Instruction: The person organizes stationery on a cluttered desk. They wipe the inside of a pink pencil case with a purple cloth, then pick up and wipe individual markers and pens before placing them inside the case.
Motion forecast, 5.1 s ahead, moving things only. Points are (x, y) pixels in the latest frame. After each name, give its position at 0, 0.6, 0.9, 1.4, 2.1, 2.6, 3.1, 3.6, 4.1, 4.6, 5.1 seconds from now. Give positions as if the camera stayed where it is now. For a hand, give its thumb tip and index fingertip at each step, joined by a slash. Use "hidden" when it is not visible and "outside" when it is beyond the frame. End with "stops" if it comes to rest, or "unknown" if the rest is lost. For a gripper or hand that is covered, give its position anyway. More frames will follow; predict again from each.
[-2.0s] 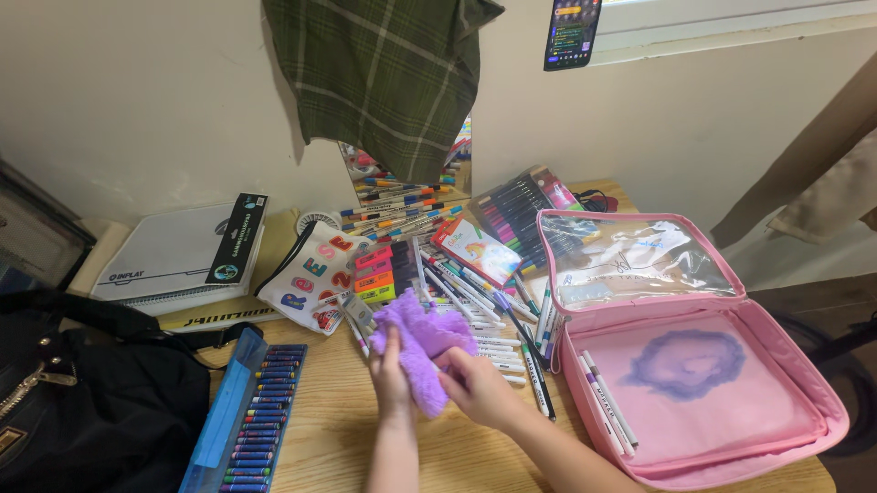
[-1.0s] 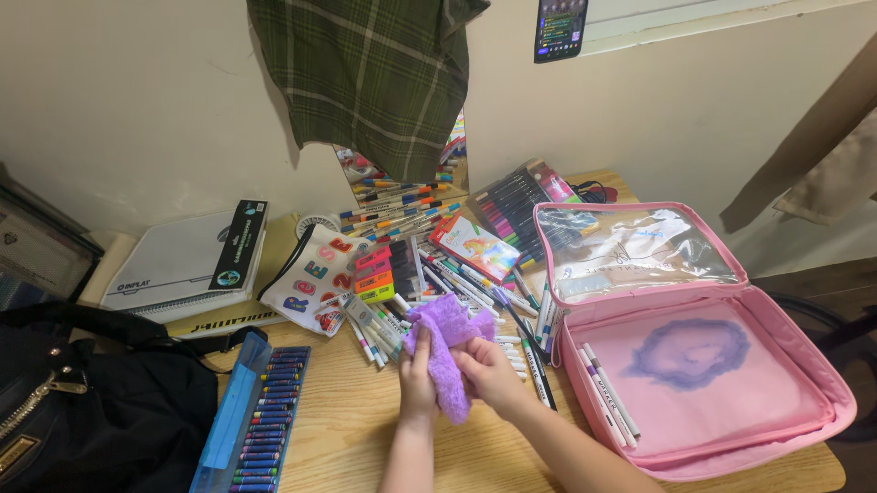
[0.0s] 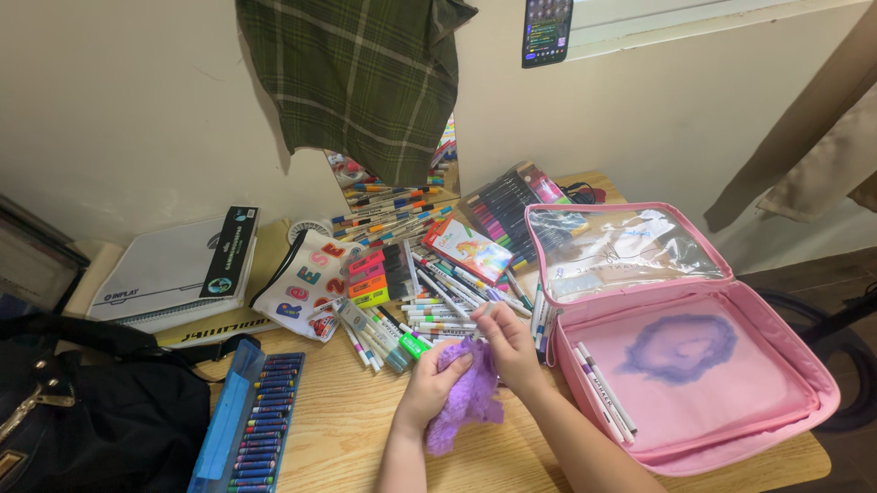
purple cloth: (465, 394) (438, 364) (402, 359) (333, 347) (302, 358) (290, 367) (282, 370) (289, 367) (295, 360) (433, 342) (404, 344)
green highlighter: (414, 346) (414, 346) (414, 346) (414, 346) (370, 364) (343, 389) stops
white marker with blue-violet band: (478, 316) (583, 303) (613, 367) (616, 377) (621, 390) stops
white marker with purple band: hidden hidden hidden hidden hidden hidden hidden (350, 332) (381, 301) (462, 347) (432, 353)
left hand: (472, 354)/(478, 346) (418, 325)/(435, 326) (363, 327)/(391, 313) (288, 366)/(297, 329) (247, 399)/(256, 366) (241, 405)/(249, 360) (241, 402)/(242, 360) (239, 400)/(246, 364) (242, 390)/(256, 347) (407, 333)/(429, 315) (371, 334)/(373, 319)
right hand: (481, 324)/(474, 326) (582, 292)/(576, 296) (595, 352)/(600, 337) (558, 358)/(552, 327) (401, 393)/(382, 360) (366, 372)/(362, 330) (339, 410)/(331, 382) (348, 348)/(364, 346) (375, 319)/(374, 313) (439, 342)/(428, 332) (445, 369)/(443, 364)

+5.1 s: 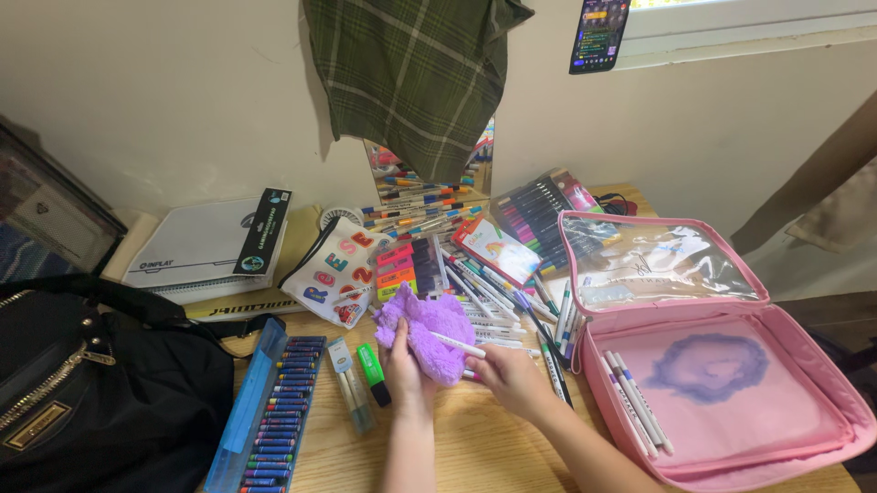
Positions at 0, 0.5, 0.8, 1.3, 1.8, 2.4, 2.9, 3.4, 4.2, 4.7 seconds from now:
purple cloth: (429, 333) (441, 344) (428, 342) (465, 351) (493, 392) (448, 368) (411, 357) (399, 347) (391, 350) (340, 336)
white marker with purple band: (456, 344) (466, 374) (450, 366) (432, 305) (516, 313) (646, 343) (638, 394) (636, 383) (643, 388) (649, 396)
left hand: (398, 320)/(399, 306) (414, 321)/(417, 308) (386, 323)/(402, 315) (444, 328)/(457, 322) (499, 364)/(504, 354) (438, 329)/(450, 323) (392, 318)/(407, 324) (372, 313)/(388, 313) (363, 315)/(383, 316) (286, 350)/(308, 311)
right hand: (469, 361)/(466, 356) (466, 362)/(468, 385) (457, 380)/(468, 380) (488, 360)/(487, 367) (519, 321)/(504, 326) (643, 322)/(634, 311) (634, 384)/(620, 367) (627, 398)/(628, 358) (617, 373)/(596, 338) (462, 353)/(462, 345)

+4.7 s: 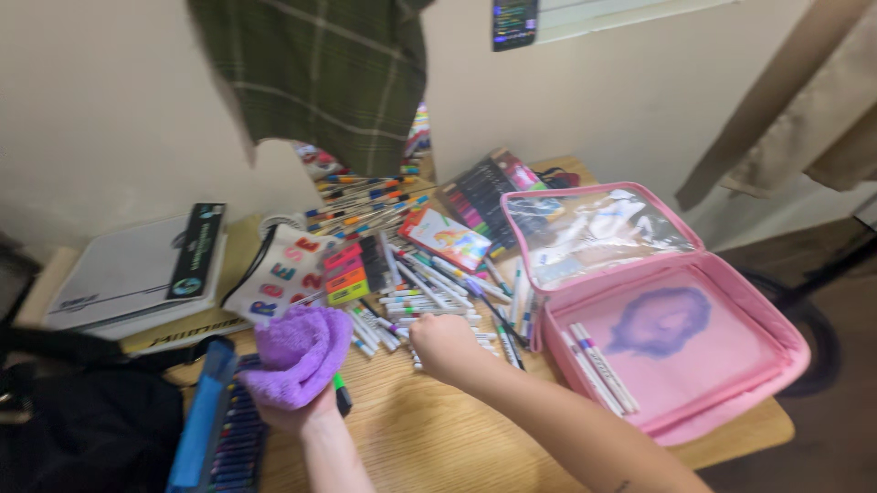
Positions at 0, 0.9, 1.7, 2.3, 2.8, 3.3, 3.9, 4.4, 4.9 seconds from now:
purple cloth: (297, 355) (376, 349) (380, 349) (442, 382) (435, 381) (368, 355) (336, 362) (329, 358) (358, 346)
white marker with lilac band: (415, 353) (395, 378) (395, 366) (419, 321) (492, 273) (615, 366) (615, 369) stops
white marker with magenta band: (466, 365) (466, 365) (466, 365) (466, 365) (466, 365) (466, 365) (466, 365) (446, 368) (401, 315)
left hand: (238, 378)/(258, 333) (338, 335)/(350, 319) (337, 333)/(362, 316) (429, 349)/(433, 336) (421, 347)/(431, 339) (311, 308)/(344, 288) (280, 326)/(308, 299) (270, 348)/(294, 316) (293, 343)/(328, 311)
right hand: (426, 353)/(426, 345) (394, 382)/(399, 369) (401, 370)/(402, 362) (421, 316)/(423, 314) (511, 226)/(502, 238) (596, 322)/(589, 314) (579, 336)/(565, 302) (483, 378)/(485, 370) (436, 343)/(442, 333)

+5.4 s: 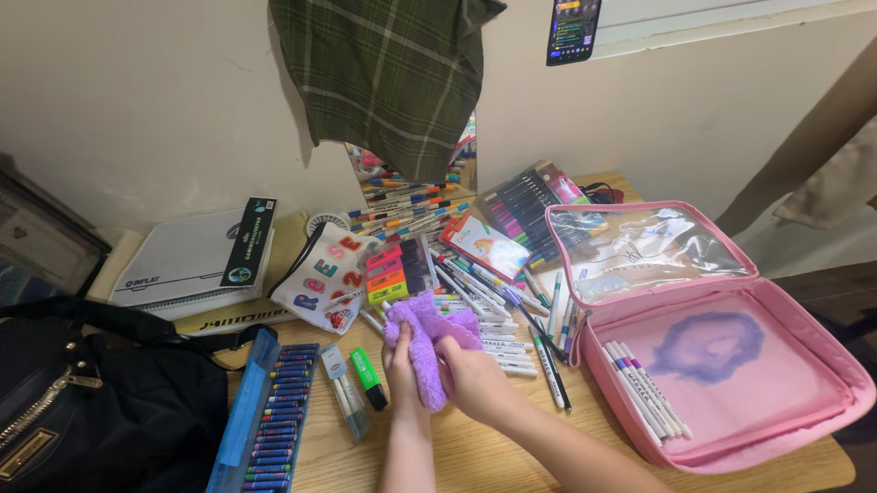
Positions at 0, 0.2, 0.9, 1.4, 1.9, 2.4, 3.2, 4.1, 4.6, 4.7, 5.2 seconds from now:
purple cloth: (429, 342) (422, 344) (419, 340) (431, 343) (438, 340) (433, 338) (453, 342) (494, 383) (434, 353) stops
white marker with magenta band: (441, 360) (439, 366) (443, 365) (450, 359) (456, 356) (455, 352) (404, 305) (581, 295) (650, 366) (653, 366) (659, 374)
left hand: (402, 320)/(409, 308) (383, 321)/(400, 311) (375, 325)/(398, 310) (402, 322)/(411, 310) (407, 323)/(417, 307) (403, 319)/(415, 309) (423, 318)/(437, 313) (490, 347)/(498, 339) (407, 314)/(423, 306) stops
right hand: (436, 365)/(439, 353) (439, 377)/(441, 365) (441, 374)/(444, 364) (447, 366)/(444, 365) (452, 365)/(450, 354) (454, 360)/(456, 349) (465, 344)/(465, 340) (608, 241)/(593, 250) (636, 331)/(633, 318) (634, 336)/(627, 314) (608, 353)/(591, 322)

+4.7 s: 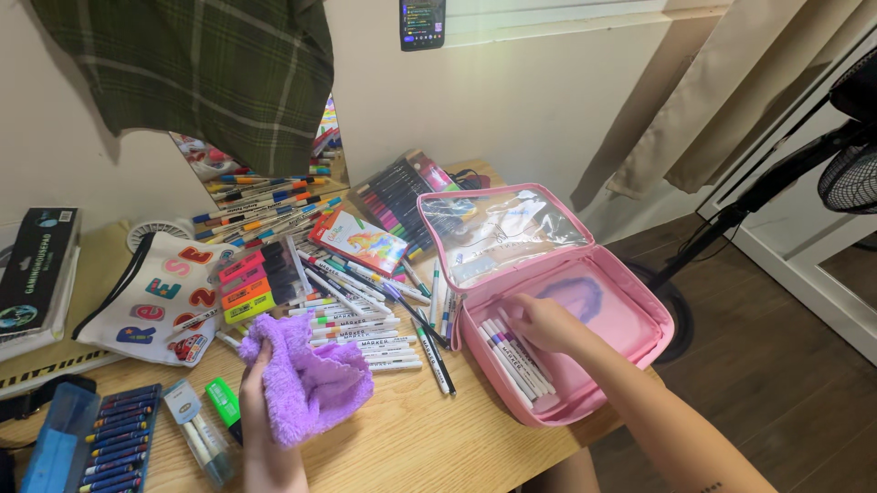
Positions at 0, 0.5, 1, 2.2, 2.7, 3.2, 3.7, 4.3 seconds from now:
purple cloth: (307, 377) (304, 377) (302, 376) (213, 376) (250, 373) (316, 359) (286, 370) (322, 367)
white marker with magenta band: (526, 349) (530, 359) hidden (541, 376) stops
white marker with pale band: hidden (391, 365) (391, 365) (360, 371) (331, 312) (322, 350) (314, 390) (270, 333)
left hand: (264, 340)/(291, 327) (268, 339)/(298, 324) (266, 340)/(292, 324) (126, 424)/(163, 351) (162, 382)/(197, 341) (289, 348)/(291, 335) (239, 358)/(260, 338) (291, 349)/(299, 334)
right hand: (510, 322)/(503, 301) (487, 344)/(470, 316) (489, 349)/(481, 328) (400, 364)/(399, 360) (363, 342)/(368, 330) (331, 380)/(320, 364) (317, 399)/(311, 389) (338, 365)/(334, 378)

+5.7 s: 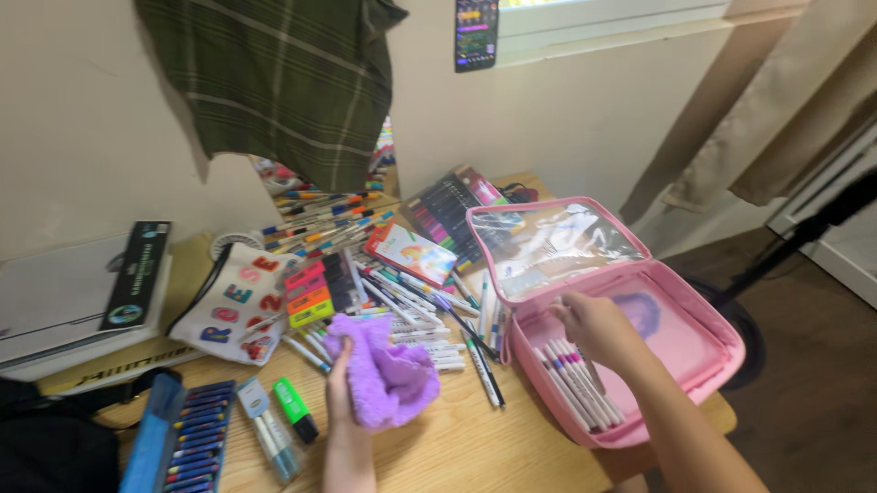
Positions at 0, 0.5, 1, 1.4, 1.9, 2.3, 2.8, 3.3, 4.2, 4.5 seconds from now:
purple cloth: (382, 370) (381, 366) (305, 372) (326, 364) (404, 356) (372, 363) (350, 363) (381, 367) (433, 401) (428, 408)
white marker with green band: (447, 366) (447, 366) (409, 363) (405, 361) (372, 321) (389, 371) (383, 371) (403, 378) (432, 335) (474, 331)
left hand: (345, 337)/(369, 329) (339, 331)/(369, 320) (238, 359)/(280, 327) (266, 351)/(306, 323) (387, 340)/(393, 334) (339, 342)/(347, 332) (308, 347)/(317, 334) (351, 343)/(359, 335) (438, 371)/(445, 360) (439, 377)/(448, 367)
right hand: (555, 307)/(565, 316) (570, 337)/(577, 323) (423, 371)/(422, 360) (419, 361)/(421, 353) (414, 361)/(403, 342) (400, 372)/(396, 385) (393, 383)/(397, 375) (401, 367)/(409, 393) (440, 322)/(434, 333) (509, 287)/(494, 295)

